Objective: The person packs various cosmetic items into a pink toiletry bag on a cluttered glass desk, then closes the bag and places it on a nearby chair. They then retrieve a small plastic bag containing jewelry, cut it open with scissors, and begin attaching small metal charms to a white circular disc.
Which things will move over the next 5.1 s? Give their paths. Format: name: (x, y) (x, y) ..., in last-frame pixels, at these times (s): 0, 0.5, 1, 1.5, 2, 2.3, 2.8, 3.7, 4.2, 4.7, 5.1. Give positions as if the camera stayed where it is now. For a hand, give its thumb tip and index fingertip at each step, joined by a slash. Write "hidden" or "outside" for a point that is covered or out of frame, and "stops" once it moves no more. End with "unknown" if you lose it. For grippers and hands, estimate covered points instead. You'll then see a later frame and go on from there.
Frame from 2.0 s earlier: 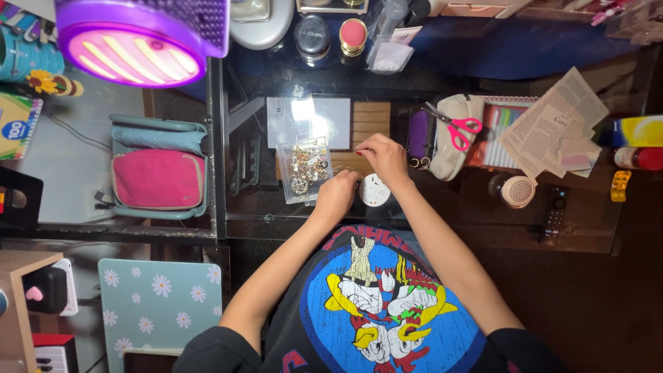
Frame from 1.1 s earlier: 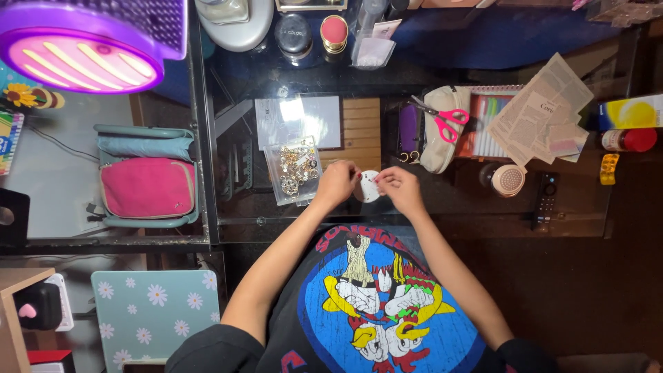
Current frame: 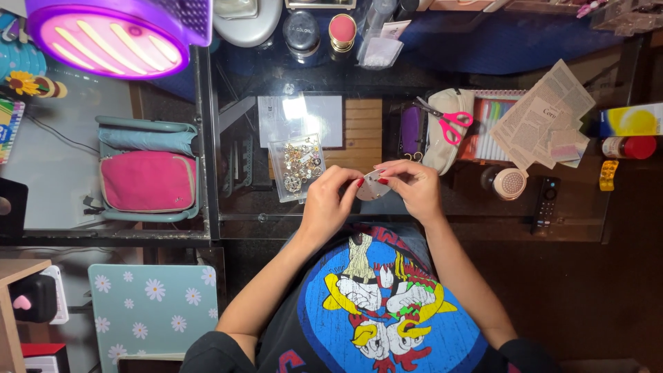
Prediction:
white round earring holder disc: (373, 185) (377, 183) (368, 230) (364, 247) (361, 267) (360, 264) (359, 263) (362, 262) (361, 263) (363, 258) (364, 252)
left hand: (360, 181)/(360, 176) (360, 192)/(363, 185) (367, 221)/(369, 212) (372, 229)/(374, 225) (369, 250)/(371, 242) (369, 250)/(372, 242) (367, 250)/(371, 243) (371, 240)/(359, 225) (371, 246)/(370, 234) (374, 240)/(373, 231) (375, 232)/(379, 223)
right hand: (385, 179)/(383, 174) (389, 185)/(390, 178) (387, 233)/(388, 223) (387, 242)/(388, 231) (380, 255)/(382, 243) (381, 253)/(384, 242) (378, 249)/(385, 240) (381, 249)/(387, 238) (381, 249)/(387, 239) (383, 244)/(387, 233) (384, 236)/(388, 228)

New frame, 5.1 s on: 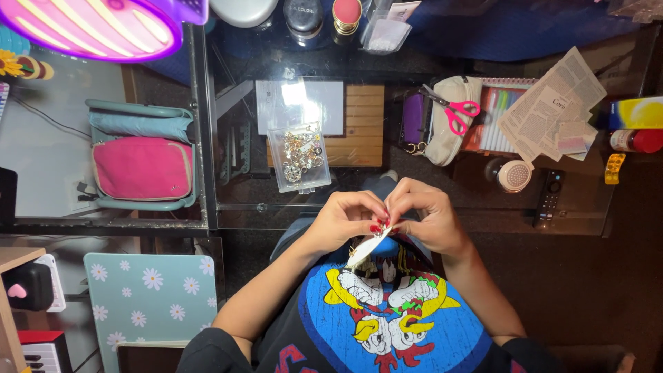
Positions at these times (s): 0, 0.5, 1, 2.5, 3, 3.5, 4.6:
white round earring holder disc: (367, 248) (367, 244) (366, 249) (362, 251) (364, 247) (362, 246) (372, 153)
left hand: (378, 227)/(382, 218) (378, 228)/(381, 219) (377, 231)/(384, 216) (374, 232)/(374, 224) (376, 230)/(375, 222) (375, 226)/(379, 223) (318, 175)/(328, 173)
right hand: (388, 233)/(392, 224) (385, 233)/(393, 223) (386, 236)/(392, 225) (382, 236)/(385, 225) (385, 234)/(388, 224) (386, 232)/(388, 223) (389, 144)/(388, 143)

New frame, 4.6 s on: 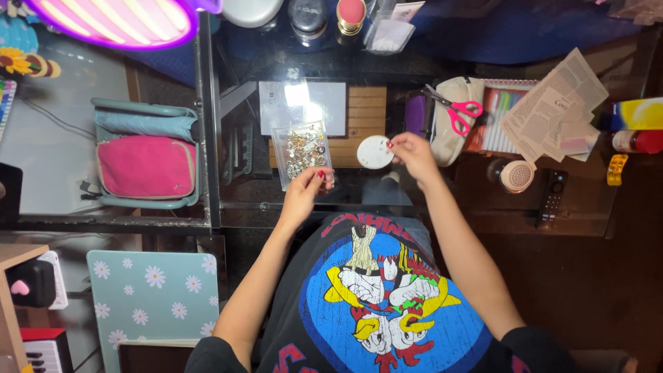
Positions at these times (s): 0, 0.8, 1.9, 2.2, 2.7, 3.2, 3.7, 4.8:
white round earring holder disc: (375, 152) (368, 112) stops
small metal earring: hidden hidden hidden hidden (309, 176) hidden hidden (361, 154)
left hand: (321, 174)/(331, 172) (293, 185)/(290, 172) (295, 179)/(291, 167) (293, 170)/(292, 168) (306, 180)/(304, 173) (297, 176)/(296, 169) (306, 164)/(305, 161) (355, 159)/(356, 158)
right hand: (392, 144)/(391, 143) (356, 122)/(357, 118) (314, 172)/(310, 166) (326, 165)/(321, 160) (320, 182)/(312, 170) (327, 181)/(325, 174) (331, 175)/(328, 168) (371, 156)/(370, 151)

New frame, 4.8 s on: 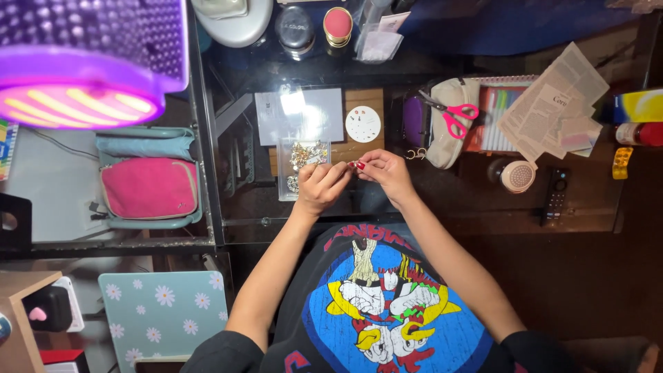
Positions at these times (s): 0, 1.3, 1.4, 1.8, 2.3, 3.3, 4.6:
right hand: (363, 165)/(362, 161) (354, 175)/(352, 171) (353, 176)/(351, 173) (349, 178)/(350, 170) (350, 177)/(349, 172) (348, 179)/(348, 169) (368, 165)/(363, 159)

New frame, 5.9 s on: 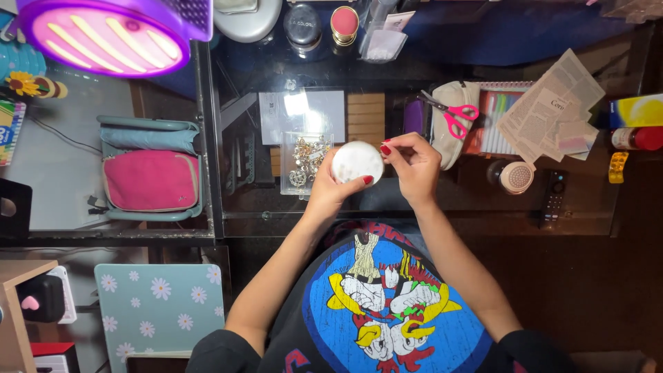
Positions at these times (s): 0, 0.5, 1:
left hand: (366, 181)/(356, 153) (345, 164)/(354, 147) (356, 166)/(362, 146)

